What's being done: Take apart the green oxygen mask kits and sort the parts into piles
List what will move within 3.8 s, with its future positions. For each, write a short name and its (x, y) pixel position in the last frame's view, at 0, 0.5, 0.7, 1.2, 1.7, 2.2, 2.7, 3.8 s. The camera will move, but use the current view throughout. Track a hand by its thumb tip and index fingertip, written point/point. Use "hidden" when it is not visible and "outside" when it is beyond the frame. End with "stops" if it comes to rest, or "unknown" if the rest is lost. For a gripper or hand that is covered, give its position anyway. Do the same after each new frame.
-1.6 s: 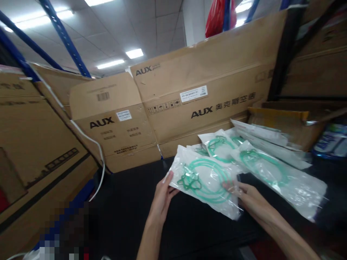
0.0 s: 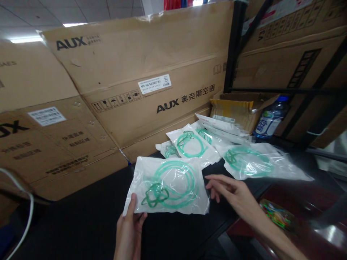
white and clear plastic pouch: (168, 186) (167, 193) (146, 200) (141, 206) (141, 174) stops
coiled green oxygen tubing: (173, 184) (175, 192) (182, 196) (210, 198) (205, 202) (197, 209) (195, 219) (182, 215)
clear green oxygen mask: hidden hidden (170, 204) (191, 204) (182, 212) (176, 220) (180, 222) (179, 231)
green elastic strap: (156, 195) (158, 200) (165, 210) (193, 216) (186, 223) (180, 229) (184, 236) hidden
left hand: (137, 197)/(141, 193) (132, 203)/(136, 201) (109, 214)/(112, 211) (144, 204)/(144, 191) (153, 171)/(143, 165) (161, 168)/(156, 160) (171, 193)/(174, 189) (177, 237)/(181, 233)
right hand: (213, 180)/(207, 181) (184, 187)/(186, 191) (192, 184)/(198, 195) (217, 185)/(220, 198) (214, 190)/(216, 207) (204, 198)/(198, 192) (205, 194)/(200, 183) (194, 233)/(178, 233)

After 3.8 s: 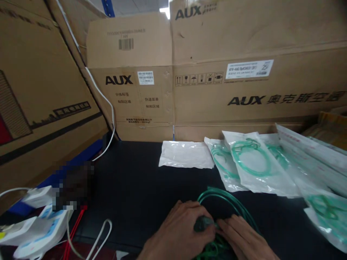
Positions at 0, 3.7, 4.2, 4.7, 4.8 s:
coiled green oxygen tubing: (225, 217) (153, 150) (160, 151) (157, 146) (157, 146)
clear green oxygen mask: (203, 225) (194, 199) stops
left hand: (215, 231)/(219, 231) (148, 152)/(143, 149) (167, 155)/(163, 151) (155, 148)/(151, 148) (157, 149)/(153, 149)

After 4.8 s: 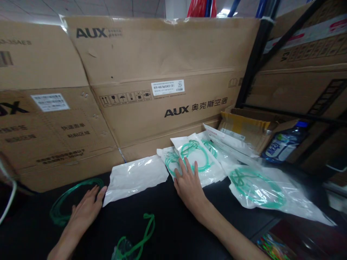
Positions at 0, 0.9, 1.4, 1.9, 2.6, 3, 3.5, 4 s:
clear green oxygen mask: (124, 250) outside (152, 235) (160, 225) (167, 230) (168, 228) (166, 233) (187, 218)
green elastic strap: (143, 235) (151, 224) (162, 237) (163, 244) (162, 252) (153, 246) (152, 237) (161, 225)
small metal nose clip: hidden hidden (151, 230) (152, 216) (159, 225) (162, 224) (159, 231) (183, 211)
left hand: (103, 186)/(101, 186) outside/(132, 236) (146, 253)/(152, 220) (151, 243)/(151, 232) (149, 252)/outside outside outside outside
right hand: (175, 180)/(175, 171) (141, 258)/outside (160, 243)/(155, 223) (157, 223)/(162, 222) (158, 235)/(161, 215) (162, 234)/(162, 217) (159, 242)/(161, 221) (178, 226)/(181, 206)

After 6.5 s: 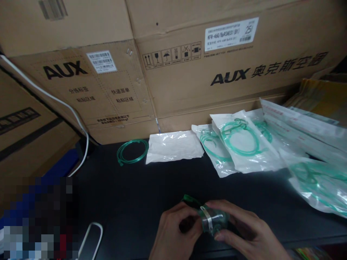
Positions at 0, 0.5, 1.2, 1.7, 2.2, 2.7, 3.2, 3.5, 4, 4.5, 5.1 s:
clear green oxygen mask: (215, 220) (235, 195) (219, 205) (201, 211) (197, 215) (203, 218) (208, 229) (210, 220) (211, 222) (210, 225) (209, 228)
green elastic strap: (190, 201) (194, 216) (121, 216) (122, 210) (116, 211) stops
small metal nose clip: (208, 218) (234, 194) (213, 205) (194, 211) (186, 211) (193, 218) (199, 228) (201, 215) stops
left hand: (200, 220)/(209, 221) (196, 237)/(205, 245) (111, 225)/(121, 212) (117, 212)/(124, 200) (186, 208)/(192, 209) (191, 219)/(196, 216) (197, 227)/(200, 223) (191, 216)/(192, 216) (197, 221)/(201, 225) (196, 222)/(200, 227) (196, 224)/(194, 221)
right hand: (211, 234)/(205, 210) (233, 201)/(228, 185) (215, 211)/(211, 193) (202, 222)/(195, 202) (198, 227)/(191, 206) (198, 221)/(192, 206) (202, 227)/(191, 215) (203, 217)/(196, 209) (201, 219)/(195, 213) (201, 224)/(192, 213) (200, 217)/(190, 209)

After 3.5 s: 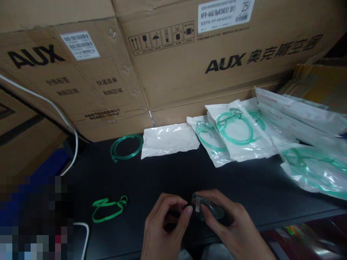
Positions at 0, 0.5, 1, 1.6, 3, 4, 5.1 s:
clear green oxygen mask: (207, 209) (208, 211) (206, 214) (206, 217) (206, 219) (196, 209) (149, 169)
small metal nose clip: (197, 206) (197, 205) (195, 207) (196, 207) (190, 219) (153, 206) (153, 205)
left hand: (188, 207)/(189, 207) (194, 211)/(198, 214) (193, 212)/(197, 216) (193, 214)/(192, 212) (188, 226)/(194, 207) (153, 210)/(158, 195) unknown
right hand: (200, 206)/(192, 200) (198, 208)/(191, 204) (198, 213)/(189, 204) (197, 207)/(187, 200) (205, 228)/(195, 206) (198, 216)/(186, 205) (325, 191)/(307, 186)

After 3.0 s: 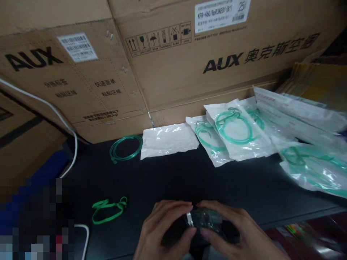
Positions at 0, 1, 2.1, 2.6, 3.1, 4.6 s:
clear green oxygen mask: (206, 219) (196, 209) (149, 170) stops
small metal nose clip: (190, 220) (151, 207) (156, 212) stops
white and clear plastic pouch: (316, 168) (316, 168) (316, 168) (316, 168) hidden (259, 197)
green oxygen mask with tubing and strap: (314, 167) (314, 167) (314, 167) (314, 167) outside (231, 171)
left hand: (188, 227)/(194, 207) (153, 211)/(158, 196) unknown
right hand: (205, 228)/(195, 206) (198, 217)/(186, 206) (323, 189)/(306, 185) outside outside (317, 221)/(281, 198)

